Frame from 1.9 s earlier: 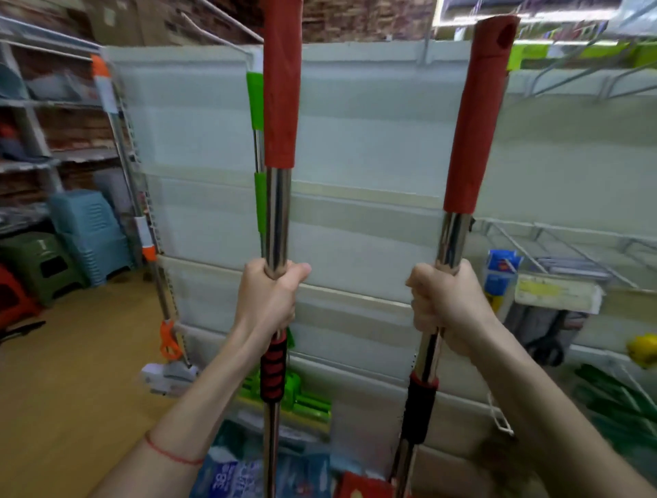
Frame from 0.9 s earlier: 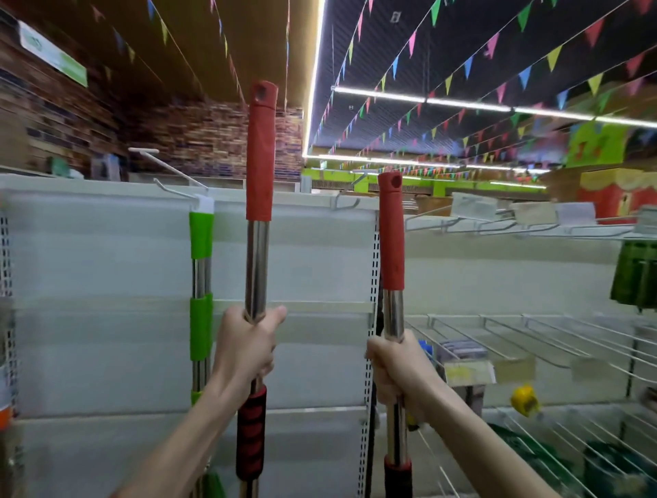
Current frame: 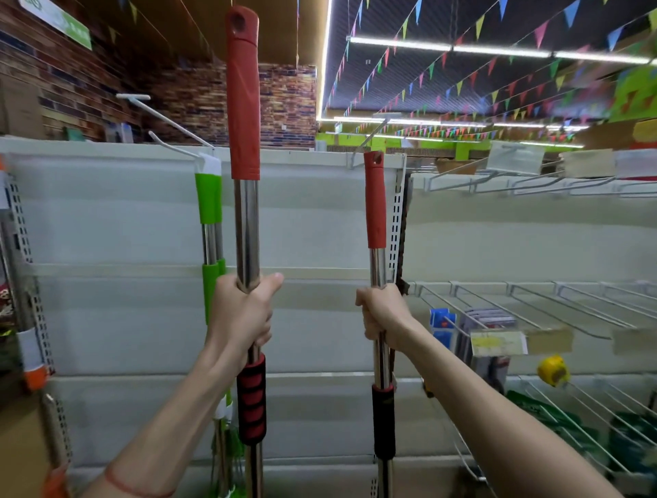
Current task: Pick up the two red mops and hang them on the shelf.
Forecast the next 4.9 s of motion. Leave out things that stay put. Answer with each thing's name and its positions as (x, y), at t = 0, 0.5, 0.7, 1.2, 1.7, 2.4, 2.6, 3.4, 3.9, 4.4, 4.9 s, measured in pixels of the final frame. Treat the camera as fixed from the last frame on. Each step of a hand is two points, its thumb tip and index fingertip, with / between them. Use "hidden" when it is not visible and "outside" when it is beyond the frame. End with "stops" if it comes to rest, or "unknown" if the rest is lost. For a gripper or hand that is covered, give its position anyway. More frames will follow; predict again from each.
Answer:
red mop with black grip: (384, 421) (363, 384) (357, 373) (350, 355) (354, 345) (345, 344) stops
red mop with striped grip: (251, 398) (202, 418) (167, 419) (89, 425) (29, 471) outside outside (216, 467) (332, 429) (371, 428) (372, 422)
left hand: (278, 275)/(248, 298) (231, 278)/(198, 305) (188, 279)/(159, 307) (101, 269)/(73, 308) (65, 297)/(45, 328) (55, 329)/(5, 369) (82, 326)/(37, 367) (252, 301)/(231, 339) (319, 281)/(322, 287) (319, 278)/(321, 285) (304, 278)/(306, 284)
right hand: (363, 307)/(370, 302) (351, 286)/(352, 282) (346, 280)/(347, 276) (341, 272)/(342, 270) (346, 268)/(345, 269) (342, 260)/(354, 261) (314, 269)/(321, 258) (215, 387)/(205, 354) (314, 310)/(331, 341) (352, 325)/(360, 343) (358, 332)/(361, 344)

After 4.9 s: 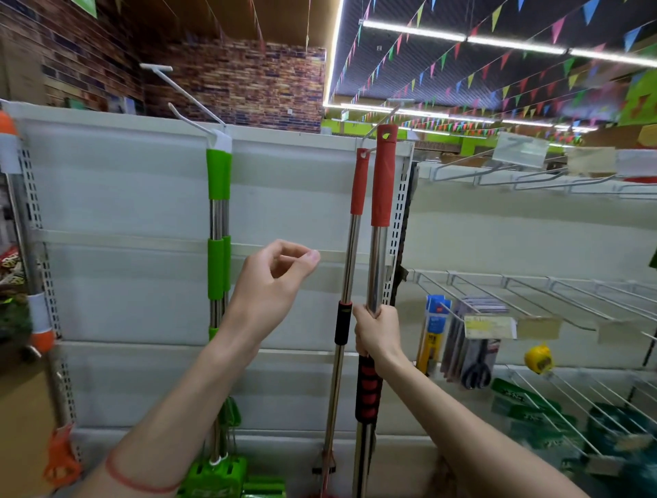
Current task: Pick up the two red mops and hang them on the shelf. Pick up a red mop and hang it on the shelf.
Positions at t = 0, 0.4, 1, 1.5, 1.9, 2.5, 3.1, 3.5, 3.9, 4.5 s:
red mop with striped grip: (368, 388) (363, 379) (356, 348) (353, 329) (351, 326) (356, 327) hidden hidden hidden hidden
left hand: (313, 250)/(315, 256) (305, 255)/(307, 261) (282, 259)/(283, 265) (267, 259)/(269, 265) (266, 264)/(267, 270) (421, 348)/(417, 350) outside outside outside unknown
right hand: (357, 310)/(360, 320) (354, 311)/(360, 319) (348, 295)/(353, 298) (345, 285)/(349, 286) (344, 282)/(346, 288) (447, 364)/(451, 362) outside outside unknown

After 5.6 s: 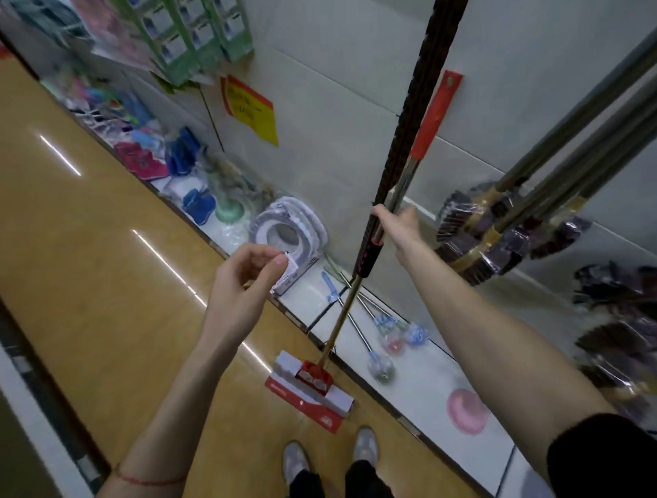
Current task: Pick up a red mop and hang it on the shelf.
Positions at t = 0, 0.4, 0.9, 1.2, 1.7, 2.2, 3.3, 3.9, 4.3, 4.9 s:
red mop with striped grip: (370, 258) (366, 266) (352, 296) (360, 318) outside outside hidden hidden hidden hidden
left hand: (285, 258)/(284, 258) (287, 259)/(288, 260) (289, 269)/(291, 269) (306, 270)/(306, 271) outside/(627, 463) unknown
right hand: (371, 208)/(388, 210) (383, 202)/(384, 202) (360, 230)/(366, 232) (368, 242)/(377, 249) (631, 466)/outside unknown

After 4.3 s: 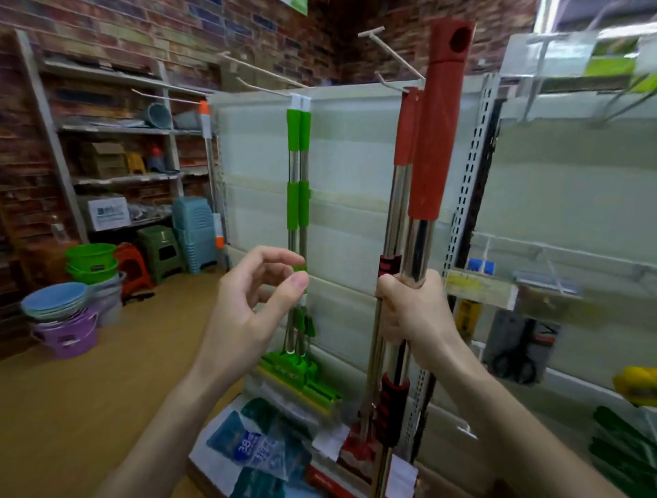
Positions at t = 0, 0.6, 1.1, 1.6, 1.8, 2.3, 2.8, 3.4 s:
red mop with striped grip: (390, 411) (322, 292) (311, 262) (316, 261) (321, 258) (332, 247) (330, 243) (321, 245)
left hand: (304, 276)/(305, 267) (302, 214)/(310, 210) (302, 197)/(310, 195) (301, 191)/(310, 190) (304, 192)/(312, 191) (312, 199)/(321, 200) (312, 203)/(321, 204) (304, 200)/(313, 201)
right hand: (379, 289)/(399, 296) (373, 247)/(377, 246) (369, 227)/(368, 225) (381, 224)/(377, 223) (382, 220)/(381, 219) (388, 214)/(384, 212) (387, 210)/(383, 208) (377, 213)/(385, 214)

